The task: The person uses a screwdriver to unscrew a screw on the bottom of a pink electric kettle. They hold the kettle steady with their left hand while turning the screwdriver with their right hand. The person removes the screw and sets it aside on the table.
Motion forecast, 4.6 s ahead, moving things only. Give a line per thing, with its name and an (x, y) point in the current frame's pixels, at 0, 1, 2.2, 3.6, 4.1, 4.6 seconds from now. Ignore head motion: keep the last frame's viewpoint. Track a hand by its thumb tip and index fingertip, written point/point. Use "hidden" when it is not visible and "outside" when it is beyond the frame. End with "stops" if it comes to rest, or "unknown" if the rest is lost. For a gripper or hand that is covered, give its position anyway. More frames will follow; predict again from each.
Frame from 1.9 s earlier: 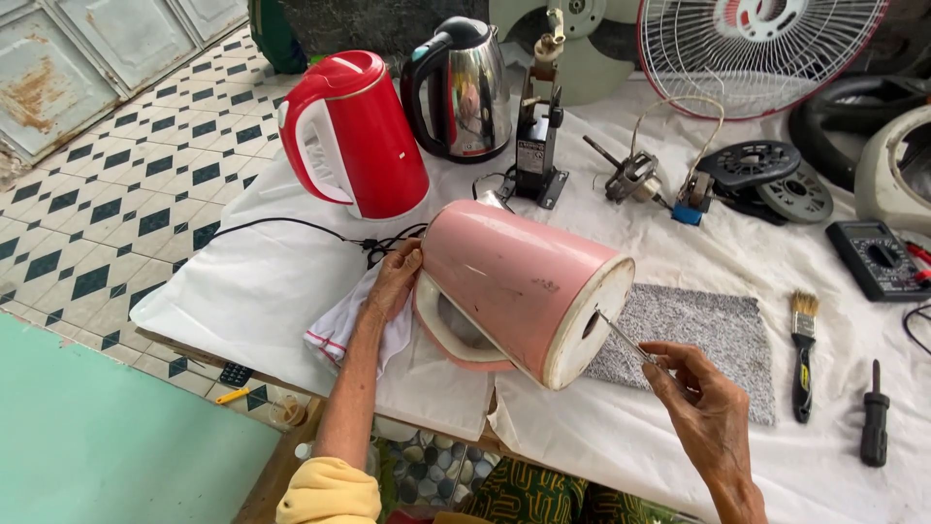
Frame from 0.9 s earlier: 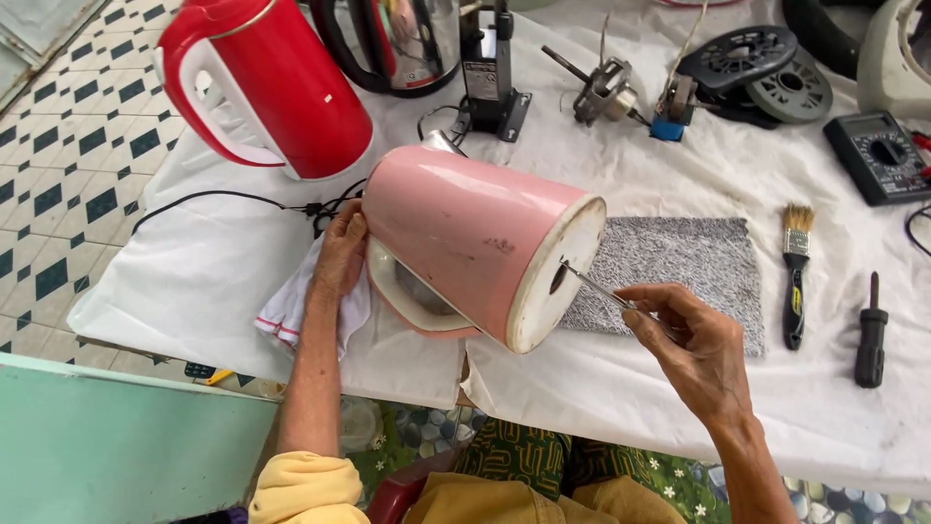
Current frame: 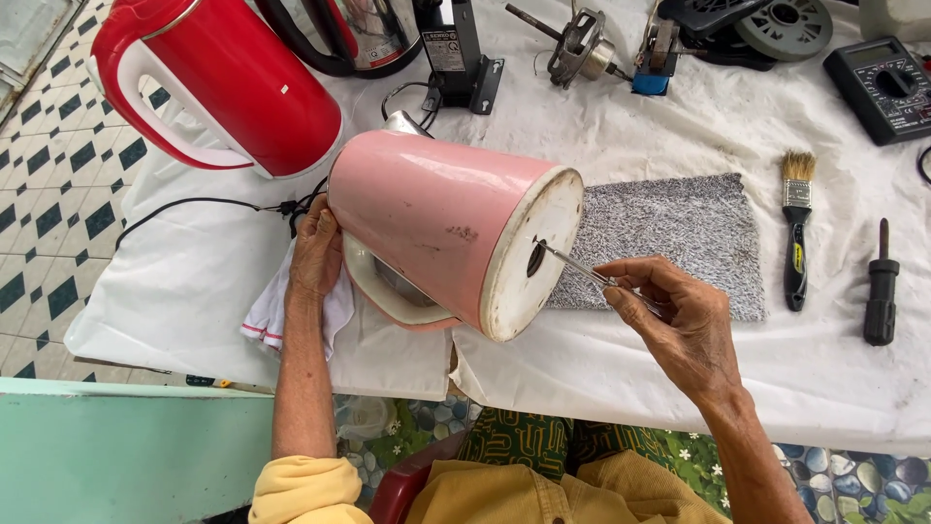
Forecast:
thin clear-handled screwdriver: (601, 279) (608, 270) (614, 263) (615, 271) (605, 196) (617, 254)
left hand: (324, 207)/(340, 193) (326, 206)/(339, 189) (329, 213)/(340, 198) (324, 213)/(343, 181) (339, 228)/(340, 189) (328, 205)/(328, 177)
right hand: (609, 291)/(603, 270) (615, 286)/(605, 259) (615, 276)/(614, 260) (623, 285)/(611, 260) (609, 207)/(599, 207) (624, 284)/(617, 269)

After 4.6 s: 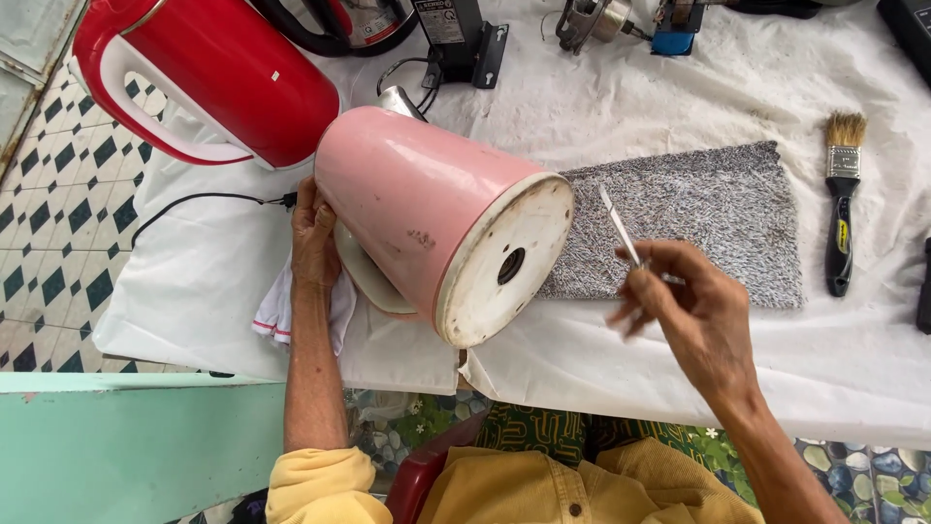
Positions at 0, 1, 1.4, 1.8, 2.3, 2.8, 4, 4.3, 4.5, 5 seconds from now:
thin clear-handled screwdriver: (627, 242) (569, 289) (570, 285) (573, 289) (572, 287) (570, 283) (575, 281) (580, 288) (577, 292) (556, 208)
right hand: (634, 275)/(627, 257) (576, 304)/(567, 284) (587, 286)/(569, 279) (573, 297)/(564, 281) (578, 286)/(565, 291) (578, 286)/(563, 288) (588, 301)/(573, 279) (601, 297)/(572, 279) (588, 307)/(565, 274) (534, 227)/(535, 183)

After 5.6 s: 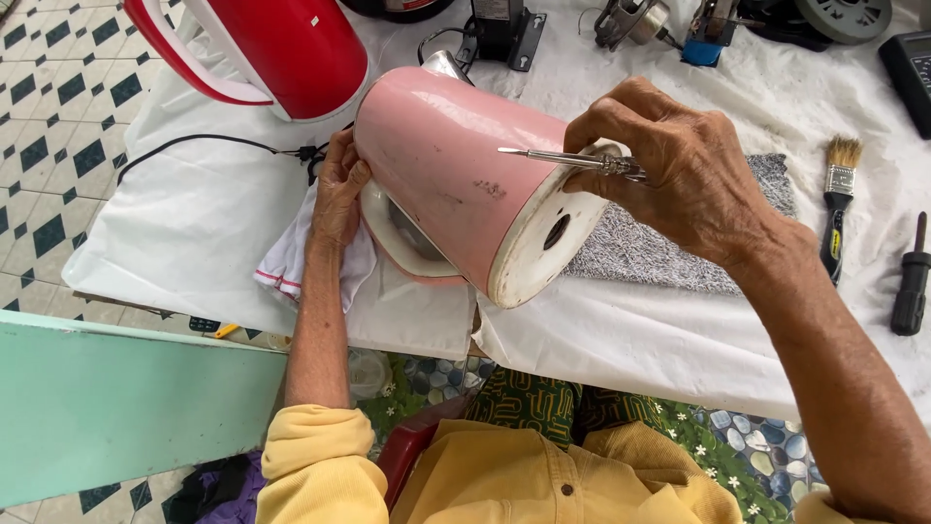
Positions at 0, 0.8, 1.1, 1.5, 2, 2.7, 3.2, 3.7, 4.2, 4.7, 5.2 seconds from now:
thin clear-handled screwdriver: (577, 162) (573, 181) (556, 201) (551, 204) (647, 229) (607, 279) (656, 257) (613, 273) (618, 276) (619, 273) (610, 263)
right hand: (566, 178)/(574, 143) (564, 199)/(562, 157) (554, 211)/(548, 184) (549, 217)/(550, 189) (631, 259)/(656, 216) (610, 293)/(608, 271) (655, 272)/(655, 247) (621, 290)/(619, 267) (626, 289)/(625, 270) (616, 288)/(627, 265) (617, 274)/(616, 257)

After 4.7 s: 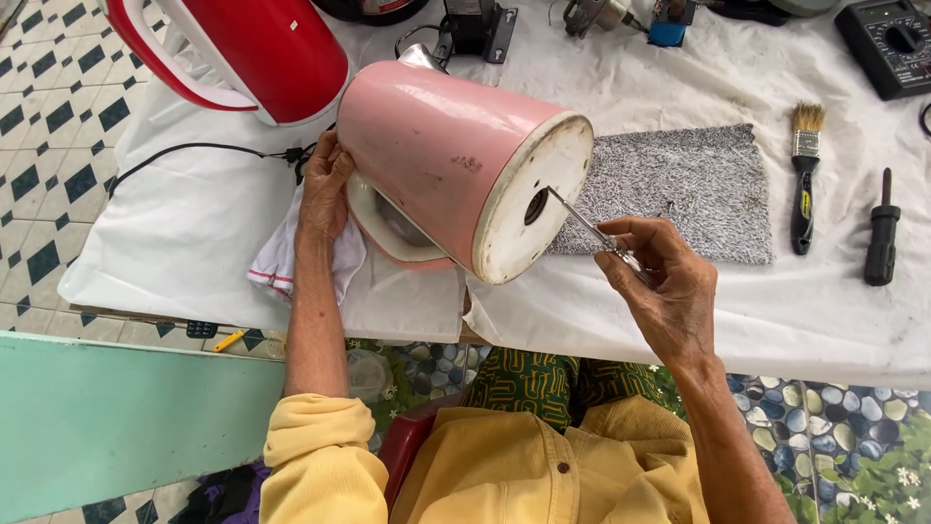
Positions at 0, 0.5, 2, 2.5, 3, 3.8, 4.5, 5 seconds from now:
thin clear-handled screwdriver: (601, 237) (591, 227) (590, 226) (589, 227) (592, 225) (599, 211) (597, 220) (598, 222)
left hand: (346, 147)/(349, 133) (346, 145)/(349, 130) (345, 145)/(349, 130) (345, 144)/(349, 131) (350, 146)/(354, 132) (354, 146)/(357, 130) (382, 180)/(356, 117) (387, 190)/(360, 121)
right hand: (599, 252)/(608, 228) (599, 237)/(596, 222) (600, 234)/(595, 221) (600, 235)/(592, 223) (603, 231)/(594, 218) (608, 230)/(592, 209) stops

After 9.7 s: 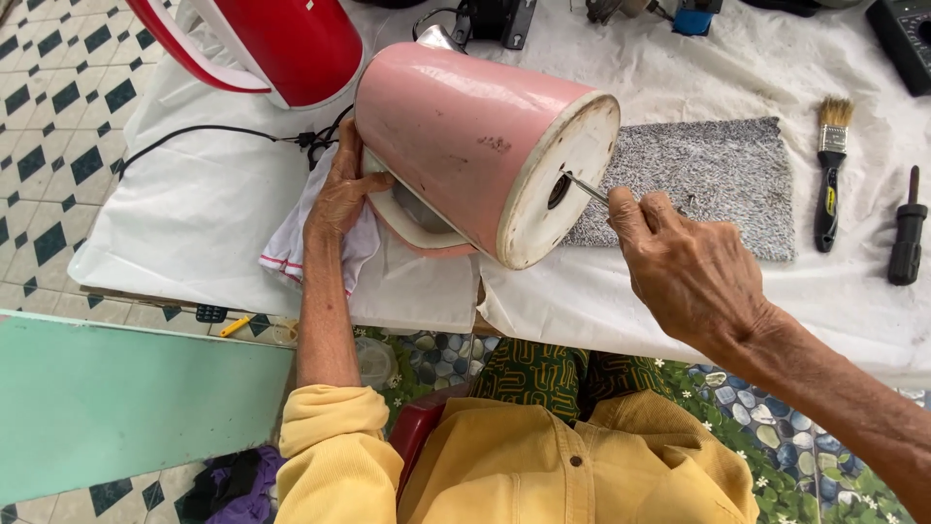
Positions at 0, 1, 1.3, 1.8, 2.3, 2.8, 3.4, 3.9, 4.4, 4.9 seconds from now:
right hand: (633, 223)/(621, 200) (610, 223)/(601, 209) (620, 211)/(593, 220) (611, 223)/(603, 207) (625, 220)/(615, 208) (627, 217)/(599, 211) (634, 223)/(625, 181) (621, 214)/(585, 205) (634, 226)/(608, 182) (636, 231)/(622, 196)

